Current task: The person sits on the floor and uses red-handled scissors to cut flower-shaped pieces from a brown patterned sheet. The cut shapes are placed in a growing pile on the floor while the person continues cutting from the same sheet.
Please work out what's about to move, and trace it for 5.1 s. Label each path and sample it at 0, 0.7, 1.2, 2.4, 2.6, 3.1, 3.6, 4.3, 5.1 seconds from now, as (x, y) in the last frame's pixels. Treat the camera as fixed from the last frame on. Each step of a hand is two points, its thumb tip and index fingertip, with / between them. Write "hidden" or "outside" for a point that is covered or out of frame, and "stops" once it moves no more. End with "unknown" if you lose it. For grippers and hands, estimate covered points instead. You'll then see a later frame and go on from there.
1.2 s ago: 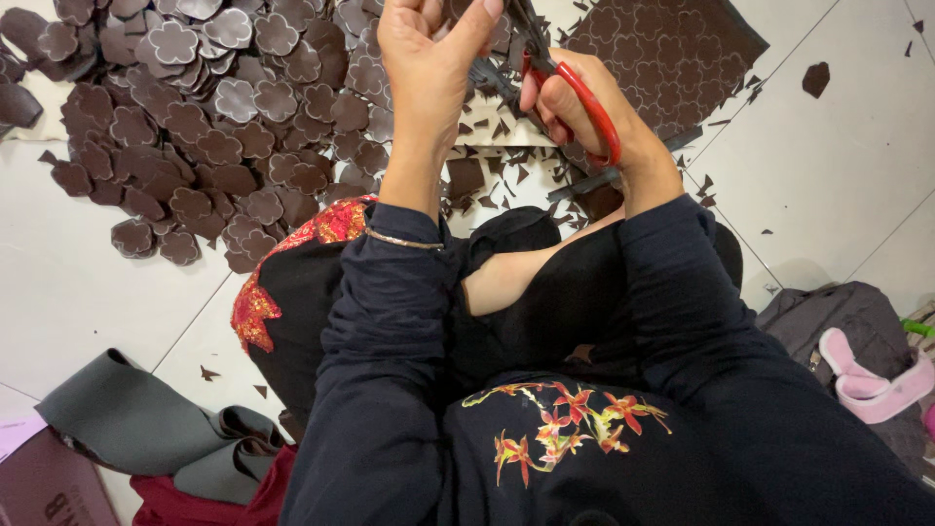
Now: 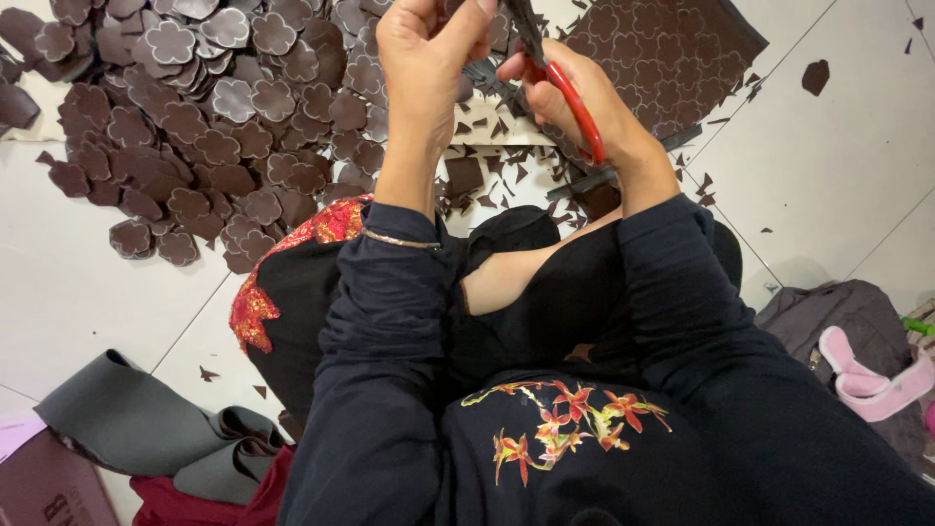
red-handled scissors: (544, 64) (546, 67) (544, 71) (544, 71) (546, 72) (565, 41) (594, 30) (530, 61) (522, 68)
brown flower-shaped piece: (465, 7) (468, 11) (475, 6) (477, 10) (477, 10) (505, 22) (527, 38) outside outside
left hand: outside/(479, 12) outside/(485, 23) outside/(485, 22) (494, 4)/(491, 10) (489, 4)/(489, 12) (513, 16)/(507, 8) (516, 41)/(510, 55) outside outside
right hand: (535, 90)/(509, 77) (547, 103)/(517, 91) (553, 91)/(513, 99) (561, 90)/(532, 115) (558, 89)/(544, 115) (529, 57)/(534, 59) (556, 34)/(552, 41) (519, 71)/(497, 73) (517, 81)/(494, 90)

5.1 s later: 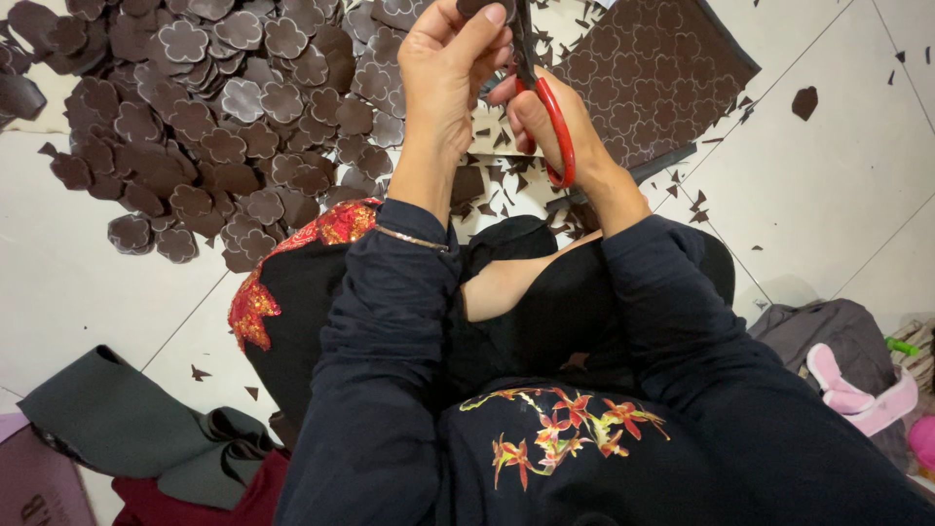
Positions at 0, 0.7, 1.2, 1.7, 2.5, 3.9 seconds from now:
red-handled scissors: (530, 82) (534, 80) (539, 81) (546, 80) (547, 81) (689, 30)
brown flower-shaped piece: (484, 7) (490, 11) (496, 13) (476, 11) (476, 24) (417, 73)
left hand: (493, 14)/(486, 13) (497, 15)/(490, 13) (503, 17)/(496, 14) (479, 17)/(478, 13) (469, 20)/(471, 23) (411, 106)/(410, 76)
right hand: (526, 93)/(501, 101) (561, 97)/(495, 111) (570, 100)/(508, 117) (581, 99)/(537, 129) (571, 94)/(532, 120) outside/(610, 4)

